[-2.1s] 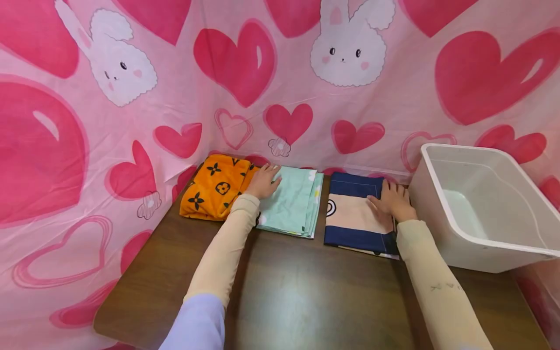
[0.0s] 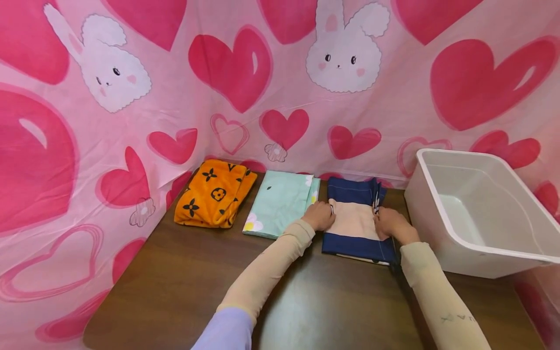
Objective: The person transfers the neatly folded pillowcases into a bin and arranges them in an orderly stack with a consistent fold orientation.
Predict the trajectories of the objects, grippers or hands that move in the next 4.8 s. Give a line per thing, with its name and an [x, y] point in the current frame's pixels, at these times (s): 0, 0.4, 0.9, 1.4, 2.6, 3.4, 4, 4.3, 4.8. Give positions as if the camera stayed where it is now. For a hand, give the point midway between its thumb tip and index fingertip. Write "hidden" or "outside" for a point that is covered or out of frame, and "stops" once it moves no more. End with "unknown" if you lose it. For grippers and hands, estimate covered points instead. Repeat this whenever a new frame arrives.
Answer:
navy and beige striped pillowcase: [355, 220] [355, 220] [355, 221] [356, 223] [359, 225] [362, 226] [366, 222] [370, 217] [380, 208]
left hand: [331, 218] [332, 218] [332, 215] [333, 216] [337, 216] [338, 216] [339, 211] [342, 207] [349, 199]
right hand: [380, 221] [379, 220] [380, 218] [381, 217] [384, 214] [384, 218] [392, 214] [398, 207] [410, 199]

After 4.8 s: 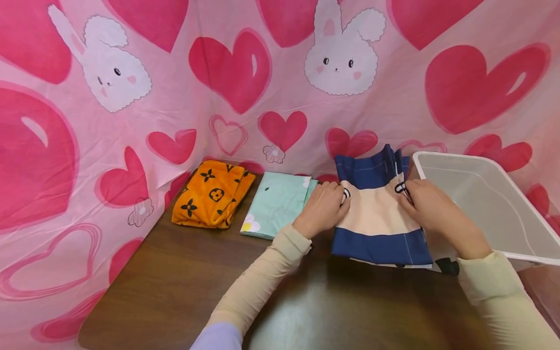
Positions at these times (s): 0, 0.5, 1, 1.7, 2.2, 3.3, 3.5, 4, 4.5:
navy and beige striped pillowcase: [376, 209] [395, 204] [419, 202] [451, 197] [468, 191] [497, 198] [503, 198] [514, 198] [515, 197]
left hand: [345, 200] [357, 196] [369, 193] [384, 188] [401, 186] [430, 188] [434, 189] [445, 189] [450, 190]
right hand: [405, 200] [419, 192] [432, 189] [459, 183] [474, 179] [505, 184] [509, 185] [515, 182] [513, 187]

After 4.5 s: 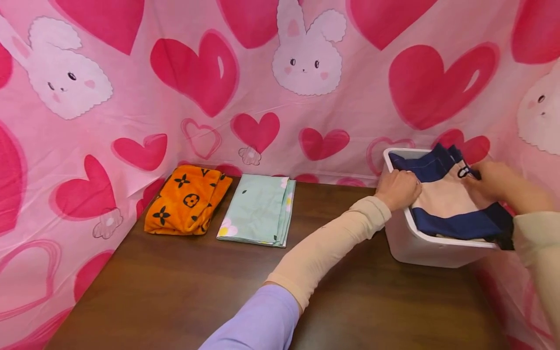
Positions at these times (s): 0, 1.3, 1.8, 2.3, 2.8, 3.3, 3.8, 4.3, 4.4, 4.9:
navy and beige striped pillowcase: [447, 194] [414, 213] stops
left hand: [417, 185] [415, 184] [392, 192] [351, 209] [293, 218] [247, 217] [232, 208] [229, 205] [231, 205] [235, 208]

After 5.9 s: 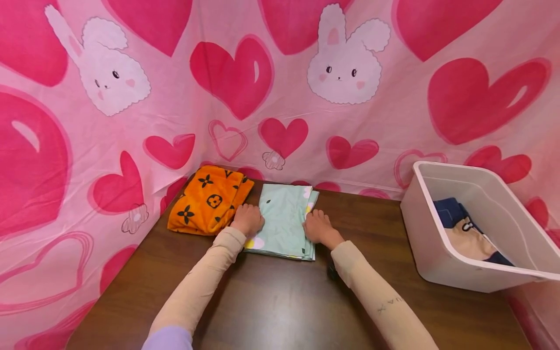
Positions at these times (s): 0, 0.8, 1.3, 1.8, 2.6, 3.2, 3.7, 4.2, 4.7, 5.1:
mint green floral pillowcase: [283, 221] [289, 226] [297, 228] [307, 231] [321, 237] [328, 238] [331, 237] [336, 234] [346, 232] [347, 230]
left hand: [257, 219] [261, 224] [268, 224] [277, 226] [289, 231] [296, 232] [299, 232] [305, 226] [313, 221] [314, 220]
right hand: [306, 226] [312, 227] [319, 227] [327, 229] [340, 233] [347, 232] [350, 230] [355, 227] [365, 223] [366, 223]

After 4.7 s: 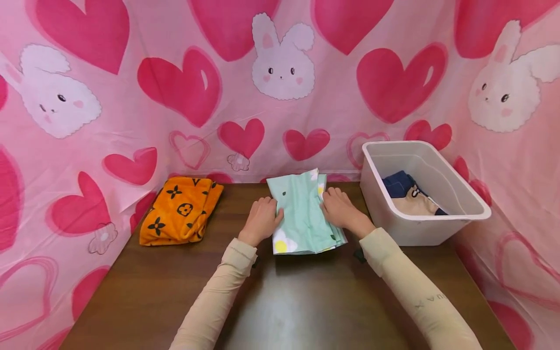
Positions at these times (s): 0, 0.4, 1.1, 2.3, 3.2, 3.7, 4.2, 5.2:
mint green floral pillowcase: [304, 214] [303, 212] [307, 207] [326, 194] [340, 189] [354, 185] [361, 180] [373, 173]
left hand: [277, 211] [277, 209] [281, 204] [299, 193] [311, 188] [323, 183] [331, 178] [343, 172]
right hand: [323, 205] [324, 205] [328, 197] [348, 182] [363, 176] [383, 175] [389, 170] [399, 160]

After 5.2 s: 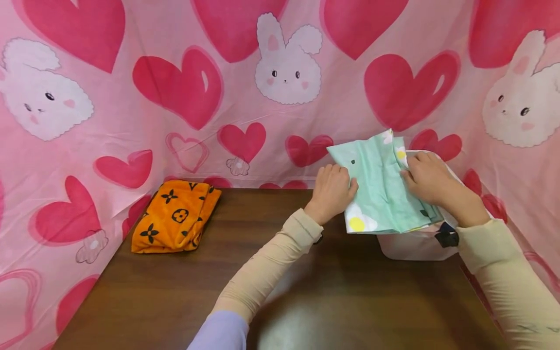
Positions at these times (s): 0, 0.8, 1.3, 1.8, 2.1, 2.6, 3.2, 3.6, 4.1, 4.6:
mint green floral pillowcase: [382, 185] [416, 180] [436, 182] [437, 184] [441, 185] [434, 189] [433, 193] [416, 205] stops
left hand: [349, 183] [380, 176] [398, 178] [403, 179] [405, 183] [404, 184] [403, 187] [399, 185] [375, 186] [338, 200]
right hand: [409, 171] [436, 163] [450, 165] [455, 166] [455, 169] [453, 172] [450, 182] [442, 182] [434, 190] [406, 198]

